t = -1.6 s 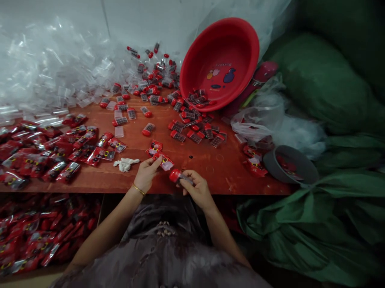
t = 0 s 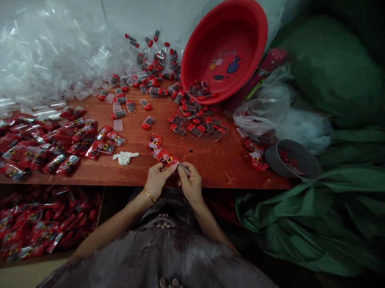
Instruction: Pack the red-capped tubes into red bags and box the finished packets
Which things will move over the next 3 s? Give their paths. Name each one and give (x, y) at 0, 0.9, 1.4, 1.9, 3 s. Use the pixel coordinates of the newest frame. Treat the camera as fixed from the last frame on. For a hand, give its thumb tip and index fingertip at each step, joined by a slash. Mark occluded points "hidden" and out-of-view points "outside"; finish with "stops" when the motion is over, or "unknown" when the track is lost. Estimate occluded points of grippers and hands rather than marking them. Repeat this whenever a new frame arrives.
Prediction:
red-capped tube: (180, 166) (169, 161) hidden hidden hidden
red printed bag: (155, 143) (155, 143) (155, 143) (156, 142) (166, 148)
red-capped tube: (178, 130) (178, 130) (175, 128) (183, 152) (187, 152)
left hand: (178, 165)/(175, 164) (172, 160)/(173, 166) (102, 130)/(112, 133) (157, 141)/(155, 140) (169, 151)/(165, 152)
right hand: (179, 167)/(178, 168) (175, 167)/(174, 168) (173, 136)/(173, 128) (184, 158)/(183, 152) (174, 153)/(172, 162)

